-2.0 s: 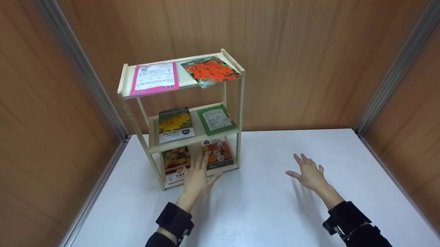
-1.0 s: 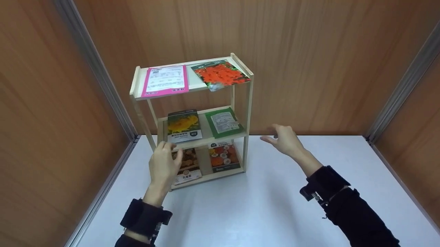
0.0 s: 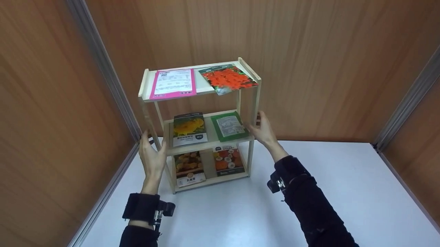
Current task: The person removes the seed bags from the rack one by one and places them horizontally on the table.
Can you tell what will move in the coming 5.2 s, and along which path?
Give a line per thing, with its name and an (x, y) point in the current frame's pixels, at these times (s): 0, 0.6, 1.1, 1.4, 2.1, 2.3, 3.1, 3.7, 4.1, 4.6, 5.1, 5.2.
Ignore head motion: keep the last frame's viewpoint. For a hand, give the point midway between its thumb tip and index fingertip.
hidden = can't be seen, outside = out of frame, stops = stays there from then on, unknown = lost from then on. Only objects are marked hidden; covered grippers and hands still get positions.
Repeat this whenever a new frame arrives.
left hand: (154, 134) (153, 134) (152, 133) (151, 134) (151, 134) (150, 134) (151, 134) (154, 150) (165, 156) (166, 151) (160, 118) (158, 108)
right hand: (246, 118) (248, 117) (248, 117) (248, 118) (248, 118) (248, 119) (248, 119) (256, 130) (252, 133) (233, 125) (206, 100) (201, 93)

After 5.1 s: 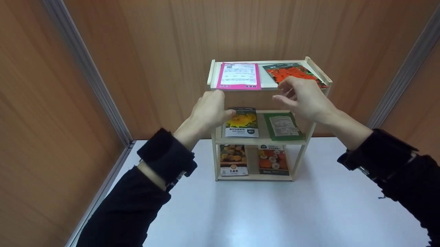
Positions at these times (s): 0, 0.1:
left hand: (227, 107) (226, 97)

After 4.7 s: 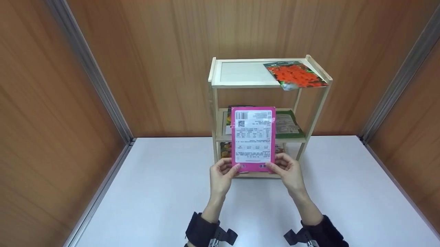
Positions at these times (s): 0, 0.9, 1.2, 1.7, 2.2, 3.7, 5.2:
pink seed bag with multicolored flowers: (253, 139) (256, 165) (256, 165) (261, 164) (265, 173) (264, 176) (255, 182)
left hand: (235, 163) (238, 185) (238, 185) (242, 186) (245, 192) (240, 187) (236, 188)
right hand: (266, 161) (266, 186) (266, 185) (263, 177) (266, 180) (267, 188) (277, 189)

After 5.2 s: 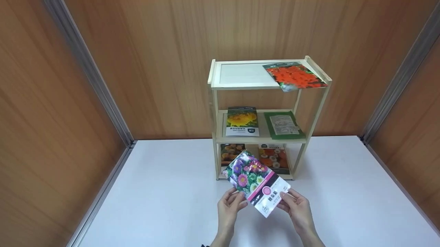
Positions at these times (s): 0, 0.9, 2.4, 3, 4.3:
pink seed bag with multicolored flowers: (256, 183) (255, 181) (223, 203) (200, 206) (185, 207)
left hand: (237, 190) (240, 197) (204, 217) (178, 220) (163, 222)
right hand: (278, 190) (271, 195) (237, 216) (212, 220) (196, 218)

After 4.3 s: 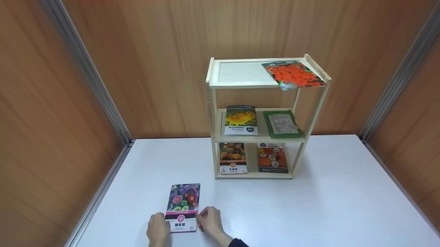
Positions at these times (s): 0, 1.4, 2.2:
left hand: (162, 221) (228, 172) (256, 96)
right hand: (194, 217) (268, 175) (308, 83)

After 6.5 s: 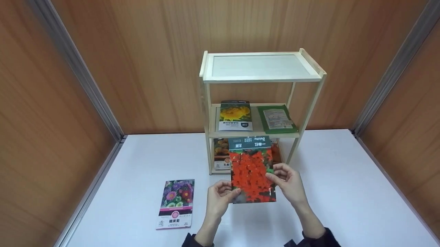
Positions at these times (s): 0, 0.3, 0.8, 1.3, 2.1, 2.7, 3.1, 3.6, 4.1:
seed bag with red flowers: (252, 170) (251, 179) (252, 191) (253, 177) (254, 181) (252, 191) (251, 180) (241, 175) (245, 179)
left hand: (234, 189) (233, 196) (234, 203) (241, 193) (240, 195) (231, 198) (228, 188) (240, 186) (237, 191)
right hand: (265, 173) (262, 182) (263, 192) (263, 183) (266, 179) (275, 190) (271, 188) (259, 187) (262, 189)

